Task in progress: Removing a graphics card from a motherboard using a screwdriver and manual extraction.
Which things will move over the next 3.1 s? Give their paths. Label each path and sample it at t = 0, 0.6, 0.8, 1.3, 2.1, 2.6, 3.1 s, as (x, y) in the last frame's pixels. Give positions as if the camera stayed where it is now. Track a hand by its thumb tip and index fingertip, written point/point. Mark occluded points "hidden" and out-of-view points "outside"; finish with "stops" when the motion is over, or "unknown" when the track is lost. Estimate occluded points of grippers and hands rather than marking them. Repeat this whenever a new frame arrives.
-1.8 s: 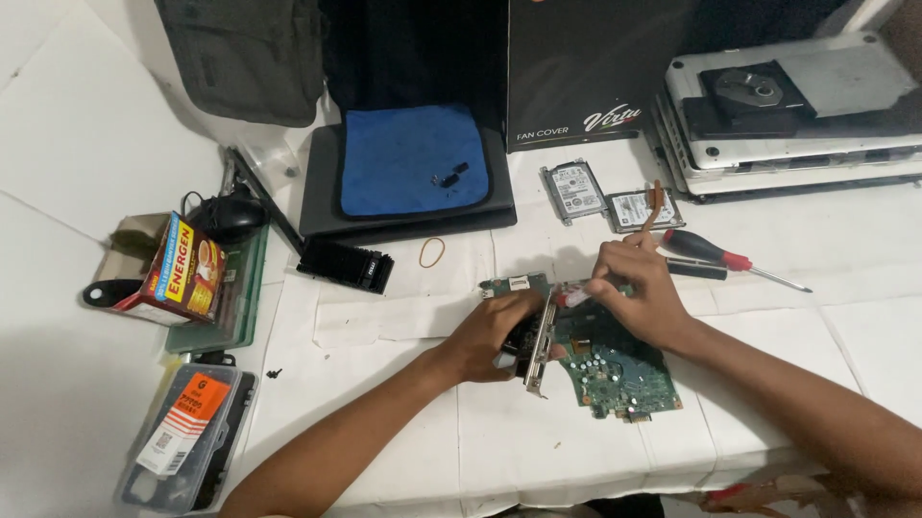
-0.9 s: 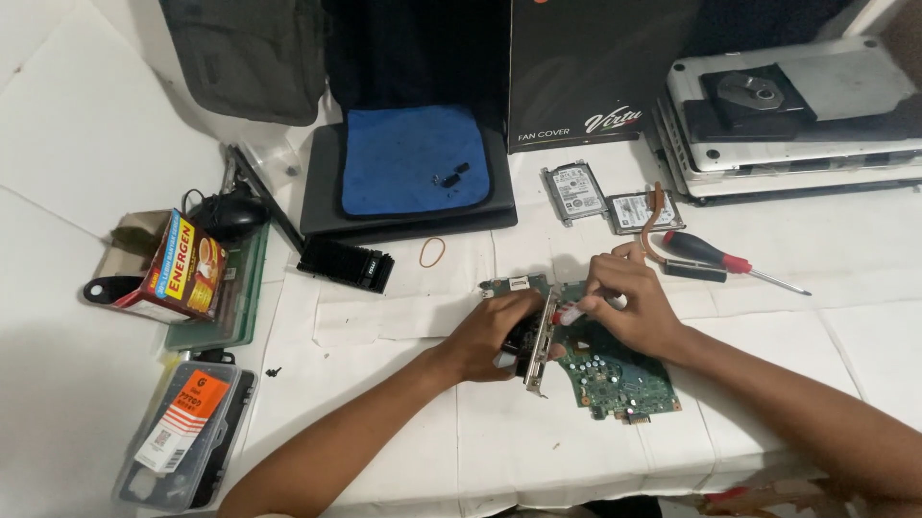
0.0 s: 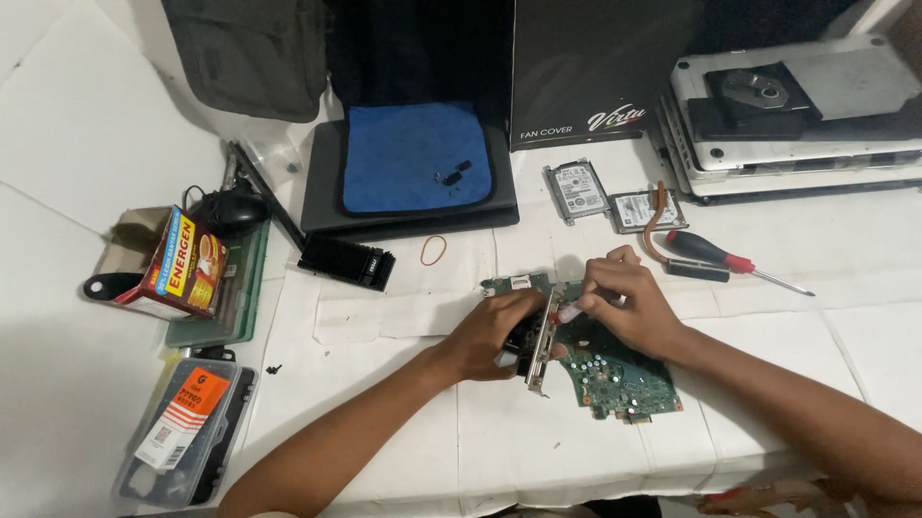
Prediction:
toothbrush with red bristles and orange handle: (582, 305) (580, 314) (579, 308) (579, 310) (576, 332) (591, 290) (575, 335)
right hand: (573, 299)/(590, 311) (576, 311)/(588, 313) (572, 304)/(589, 315) (573, 305)/(583, 315) (566, 336)/(585, 326) (588, 293)/(605, 288) (557, 352)/(588, 334)

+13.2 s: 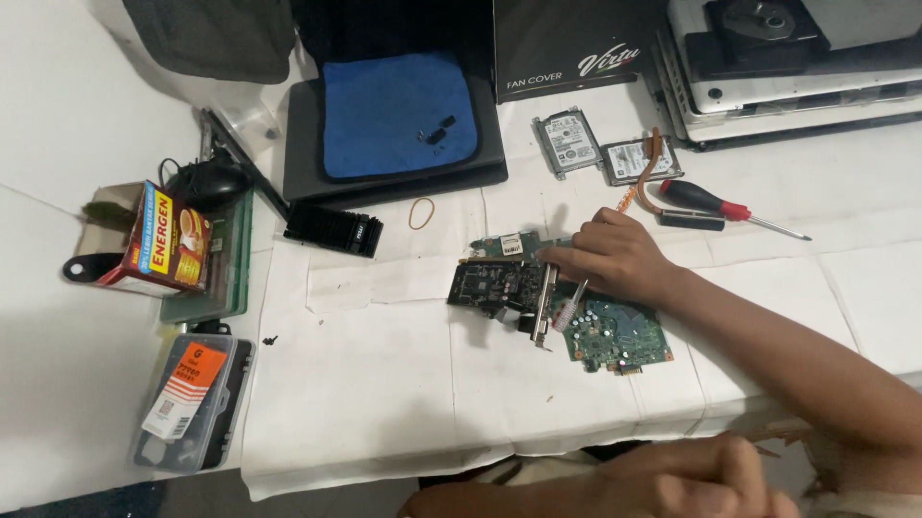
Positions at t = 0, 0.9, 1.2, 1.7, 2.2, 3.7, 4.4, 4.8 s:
black graphics card with metal bracket: (504, 289) (529, 294) (530, 299) (509, 282) (511, 293) (520, 312) (519, 314) (516, 304)
toothbrush with red bristles and orange handle: (581, 289) (587, 294) (589, 296) (579, 263) (561, 273) (565, 253) (570, 266) (551, 316)
left hand: (756, 464)/(684, 475) (532, 368)/(529, 258) (509, 326)/(531, 273) (516, 306)/(518, 244) (519, 318)/(526, 273) (519, 339)/(532, 291) (514, 341)/(534, 283) (509, 335)/(527, 279)
right hand: (550, 261)/(541, 251) (558, 270)/(549, 257) (560, 272)/(552, 258) (590, 269)/(574, 261) (564, 278)/(557, 272) (570, 256)/(583, 264) (570, 270)/(574, 268) (555, 317)/(560, 307)

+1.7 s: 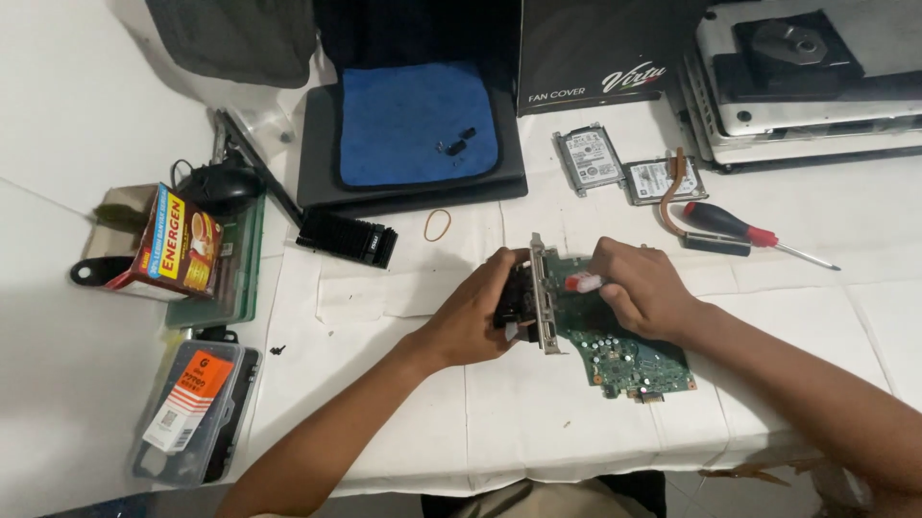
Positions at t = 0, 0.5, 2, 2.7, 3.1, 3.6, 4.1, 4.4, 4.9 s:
black graphics card with metal bracket: (529, 299) (530, 311) (538, 330) (535, 332) (533, 321) (529, 328) (531, 332) stops
toothbrush with red bristles and orange handle: (599, 282) (580, 292) (584, 270) (588, 284) (567, 335) (581, 268) (569, 325) (573, 326) (583, 287)
left hand: (534, 325)/(540, 261) (536, 336)/(547, 291) (535, 359)/(552, 310) (529, 360)/(552, 300) (524, 353)/(545, 296) (529, 356)/(562, 294) (535, 357)/(558, 306) stops
right hand: (612, 290)/(593, 279) (582, 297)/(575, 290) (589, 274)/(601, 282) (589, 289)/(592, 286) (572, 336)/(576, 326) (587, 272)/(591, 275) (572, 323)/(563, 311) (575, 327)/(572, 319) (588, 294)/(592, 288)

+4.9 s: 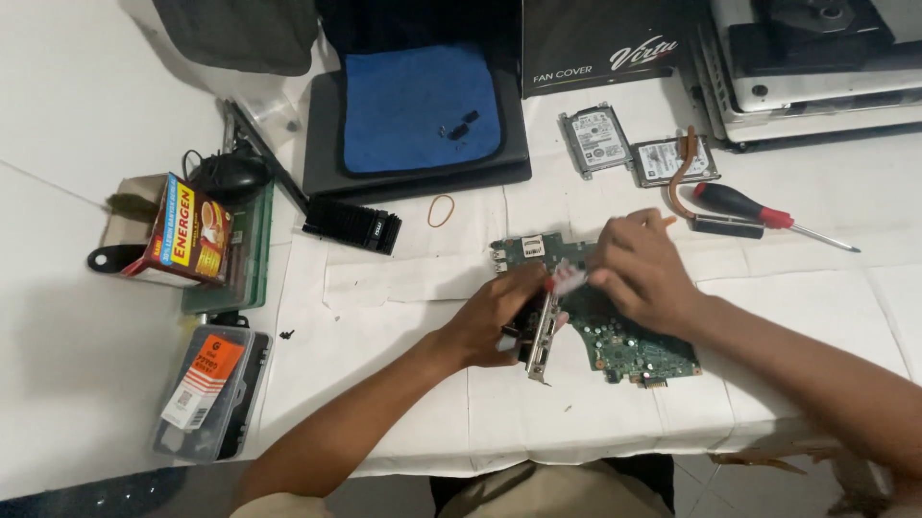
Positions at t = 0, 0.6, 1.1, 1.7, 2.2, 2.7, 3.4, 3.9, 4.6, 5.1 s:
toothbrush with red bristles and orange handle: (586, 273) (587, 277) (586, 284) (578, 305) (594, 263) (579, 291) (581, 283) (582, 317) (582, 327) (596, 252)
left hand: (540, 343)/(558, 294) (545, 346)/(556, 288) (539, 353)/(556, 298) (542, 342)/(553, 301) (559, 324)/(554, 299) (550, 335)/(550, 302) (542, 336)/(549, 295) (541, 342)/(548, 296) (544, 357)/(554, 296) (534, 354)/(553, 297)
right hand: (590, 280)/(596, 274) (585, 270)/(596, 290) (579, 280)/(592, 291) (570, 305)/(591, 302) (584, 266)/(605, 269) (572, 295)/(598, 290) (576, 287)/(599, 280) (563, 335)/(588, 317) (565, 345)/(588, 322) (590, 256)/(613, 252)

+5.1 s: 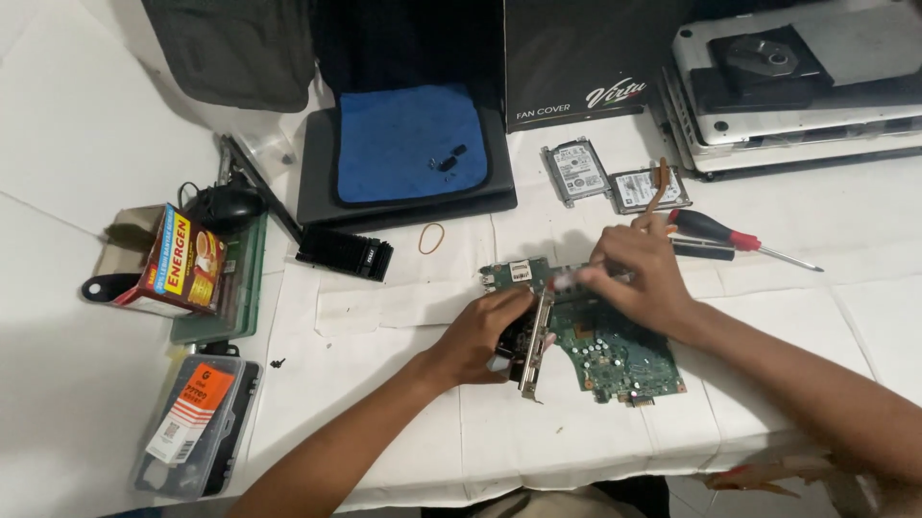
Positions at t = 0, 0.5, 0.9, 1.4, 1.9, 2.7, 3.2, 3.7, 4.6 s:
toothbrush with red bristles and orange handle: (581, 275) (568, 335) (575, 302) (574, 309) (573, 318) (580, 287) (569, 344) (581, 283) (569, 315)
right hand: (575, 279)/(597, 275) (557, 354)/(579, 331) (566, 311)/(589, 300) (566, 314)/(593, 305) (565, 327)/(587, 315) (573, 290)/(596, 288) (553, 364)/(572, 340) (568, 287)/(591, 284) (561, 321)/(582, 311)

